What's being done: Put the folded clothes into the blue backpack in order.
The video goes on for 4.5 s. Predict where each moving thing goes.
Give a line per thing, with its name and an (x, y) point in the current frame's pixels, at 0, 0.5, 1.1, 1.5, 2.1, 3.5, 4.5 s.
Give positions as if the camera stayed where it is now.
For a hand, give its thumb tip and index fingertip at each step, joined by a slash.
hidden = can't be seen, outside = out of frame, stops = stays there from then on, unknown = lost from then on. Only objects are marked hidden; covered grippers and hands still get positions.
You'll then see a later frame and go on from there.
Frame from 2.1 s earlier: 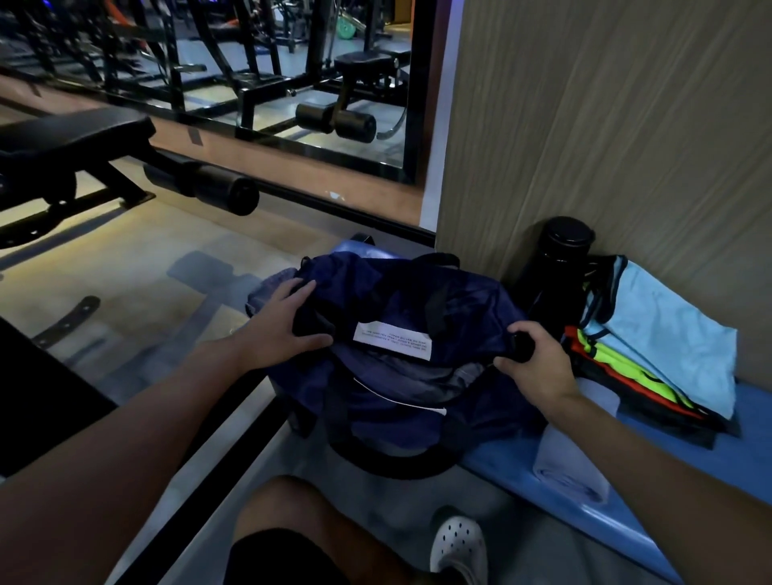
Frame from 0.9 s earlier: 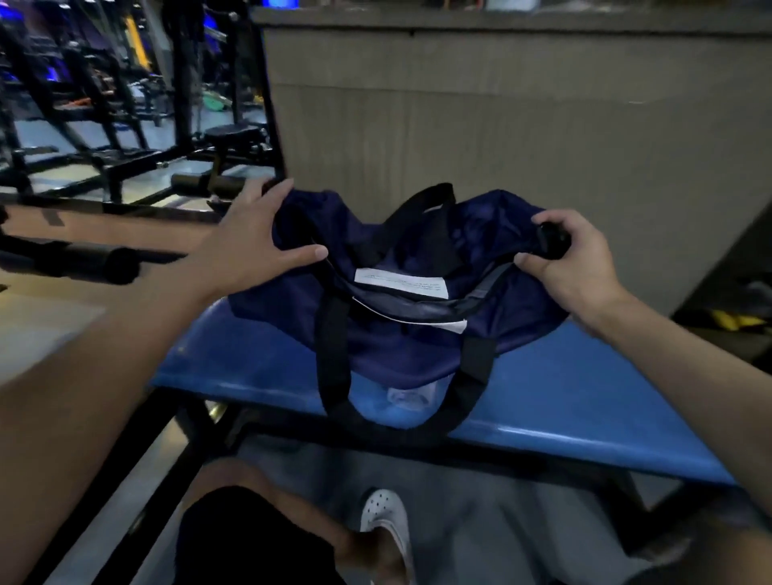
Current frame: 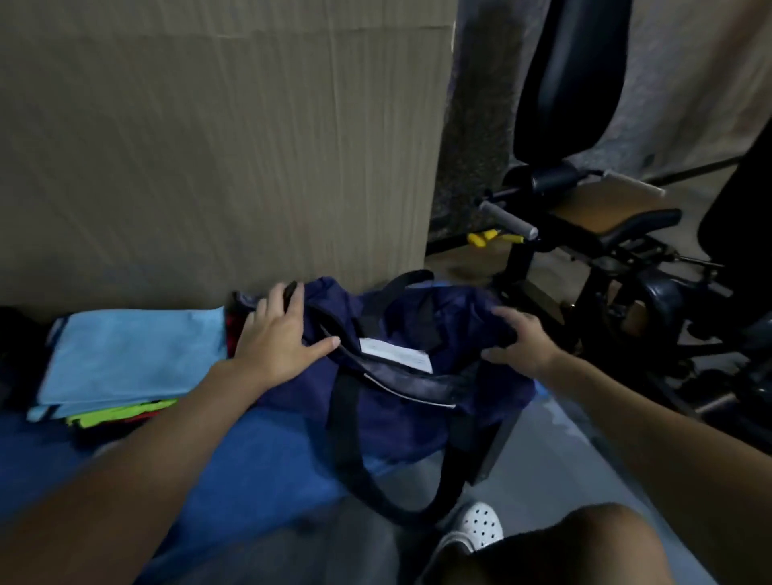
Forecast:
navy blue duffel bag: (392, 368) (398, 382) (408, 368) stops
light blue garment: (135, 356) (135, 356) (135, 356) (145, 358) (149, 359) (78, 358) (58, 353)
left hand: (340, 338)/(297, 281) (320, 348)/(307, 314) (145, 357)/(149, 342) (137, 369)/(129, 351) (141, 371)/(130, 349) (94, 354)/(55, 327) (57, 363)/(42, 337)
right hand: (482, 358)/(490, 314) (467, 350)/(477, 306) (217, 381)/(204, 355) (208, 337)/(219, 319) (203, 326)/(217, 298) (80, 323)/(92, 271) (73, 323)/(108, 275)

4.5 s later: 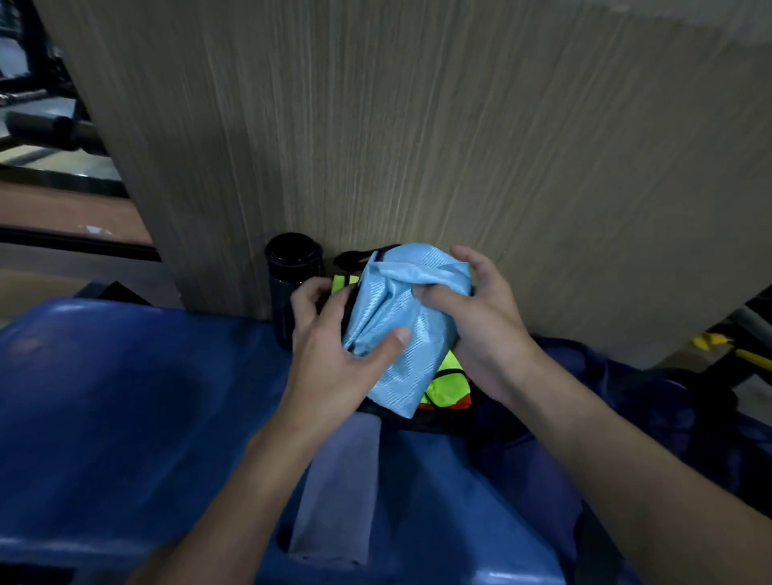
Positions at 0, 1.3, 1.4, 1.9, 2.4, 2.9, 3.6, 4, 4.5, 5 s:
navy blue duffel bag: (627, 458) (627, 458) (627, 458) (597, 470) (576, 467) (574, 466) (635, 494) (633, 489) (627, 490) (612, 485)
light blue garment: (404, 320) outside outside outside outside outside (677, 467) (626, 429) (632, 433) (658, 437)
left hand: (407, 332)/(375, 289) (745, 505)/outside outside (651, 470)/(653, 472) (616, 488)/(620, 482) (633, 472)/(605, 434) (704, 383)/(747, 336) (729, 384)/(750, 326) (697, 389)/(742, 331) (618, 403)/(705, 322)
right hand: (414, 289)/(445, 249) (758, 524)/(762, 459) outside outside outside outside (710, 449)/(728, 429) (651, 426)/(674, 417) (655, 431)/(673, 423) (660, 422)/(738, 383)

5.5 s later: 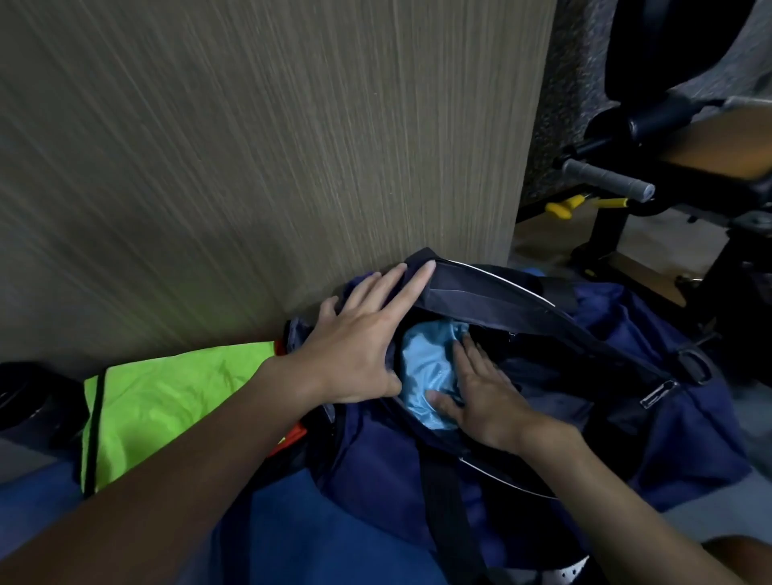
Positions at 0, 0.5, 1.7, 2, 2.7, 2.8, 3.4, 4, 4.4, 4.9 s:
navy blue duffel bag: (519, 410) (528, 421) (523, 421) (528, 417) (508, 385) stops
light blue garment: (429, 368) (407, 369) (391, 361) (392, 357) (387, 389) (387, 389) hidden hidden hidden hidden
neon green garment with black trim: (169, 402) (169, 402) (169, 402) (169, 402) (169, 402) (169, 402) (189, 415) (184, 415) (172, 412) (116, 444)
left hand: (398, 383)/(432, 259) (399, 389)/(428, 267) (394, 399)/(418, 273) (397, 393)/(418, 269) (206, 400)/(222, 366) (171, 416)/(188, 388) (182, 450)/(185, 401) (177, 451)/(180, 401) (145, 430)/(131, 401) (5, 443)/(83, 403)
right hand: (426, 389)/(455, 334) (401, 375)/(421, 323) (378, 387)/(393, 331) (385, 390)/(399, 332) (270, 419)/(261, 415) (226, 428)/(220, 411) (238, 365)/(264, 329) (219, 368)/(240, 340) (204, 356)/(194, 345) (59, 367)/(114, 358)

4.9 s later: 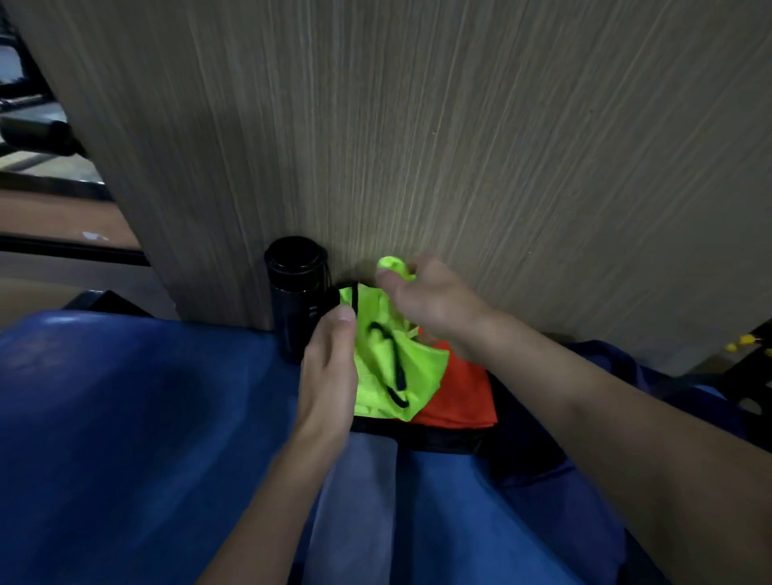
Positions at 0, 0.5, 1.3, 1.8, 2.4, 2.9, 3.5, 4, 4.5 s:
navy blue duffel bag: (645, 464) (645, 464) (645, 464) (645, 464) (645, 464) (645, 464) (636, 494) (650, 498) (752, 539)
neon green garment with black trim: (388, 352) (379, 341) (486, 347) (706, 537) outside outside outside outside outside
left hand: (353, 310)/(363, 302) (363, 351)/(363, 312) (472, 380)/(447, 320) (629, 484)/(677, 472) outside outside (708, 544)/(700, 527) (723, 536)/(713, 476) outside
right hand: (376, 266)/(395, 278) (402, 336)/(396, 310) (483, 328)/(489, 301) (680, 543)/(698, 391) outside outside outside outside outside

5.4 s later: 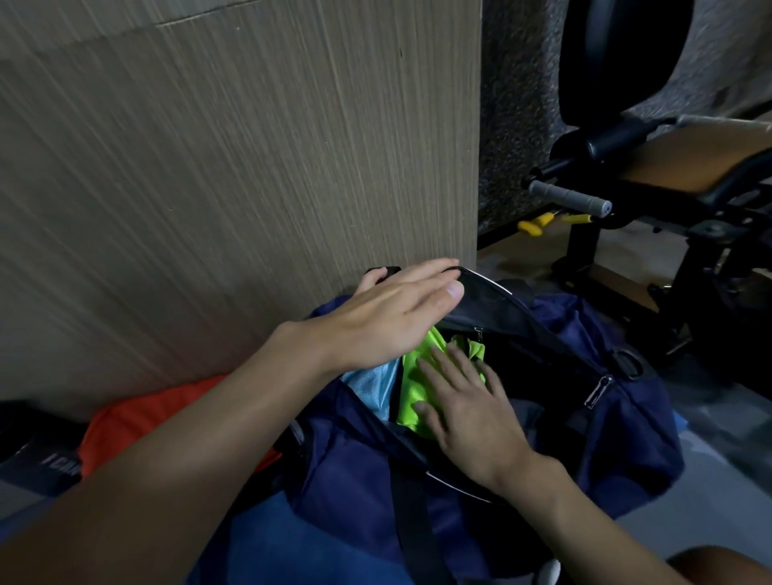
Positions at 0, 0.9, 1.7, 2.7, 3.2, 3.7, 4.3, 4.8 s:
navy blue duffel bag: (489, 416) (489, 421) (488, 425) (505, 377) stops
neon green garment with black trim: (428, 380) (424, 366) (419, 371) (422, 406) stops
red-orange garment: (145, 422) (145, 422) (145, 422) (145, 422) (145, 422) (191, 441) (176, 447) (168, 449)
left hand: (455, 284)/(460, 270) (425, 366)/(454, 271) (432, 339)/(448, 266) (265, 366)/(290, 331) (171, 465)/(170, 435) (170, 462)/(158, 424) (166, 464)/(155, 425) (135, 462)/(114, 433)
right hand: (414, 398)/(420, 355) (409, 395)/(429, 343) (410, 396)/(430, 342) (287, 481)/(278, 470) (215, 432)/(225, 390) (251, 388)/(259, 373) (214, 393)/(208, 383) (198, 400)/(199, 392)

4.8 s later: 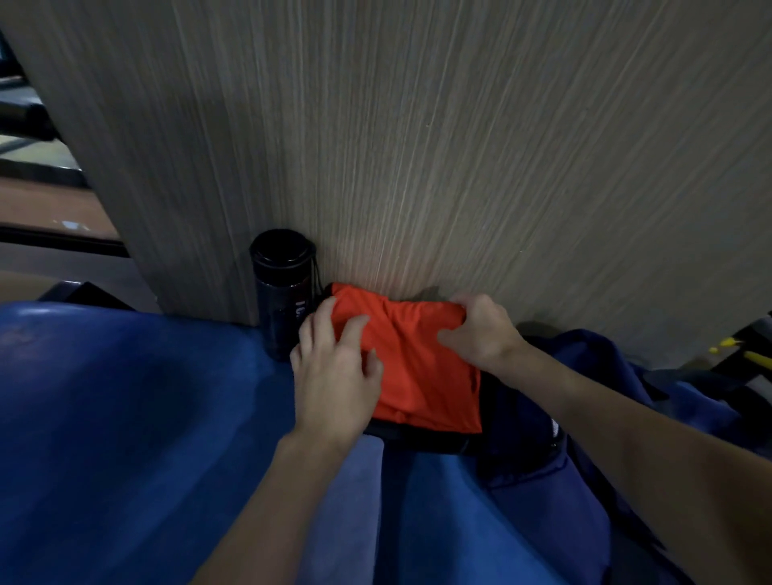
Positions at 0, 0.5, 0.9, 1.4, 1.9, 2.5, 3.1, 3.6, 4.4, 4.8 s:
navy blue duffel bag: (645, 458) (645, 458) (645, 458) (645, 458) (645, 458) (645, 458) (645, 458) (645, 458) (645, 458) (553, 455)
red-orange garment: (408, 359) (395, 355) (377, 345) (391, 356) (436, 359) (695, 440) outside outside outside outside
left hand: (373, 352)/(363, 315) (354, 312)/(365, 313) (387, 348)/(374, 316) (371, 368)/(374, 310) (399, 378)/(407, 306) (656, 454)/(670, 400) outside outside outside outside
right hand: (441, 331)/(440, 324) (399, 288)/(404, 285) (383, 295)/(379, 268) (389, 327)/(435, 302) (451, 309)/(455, 292) outside/(751, 386) outside outside outside outside

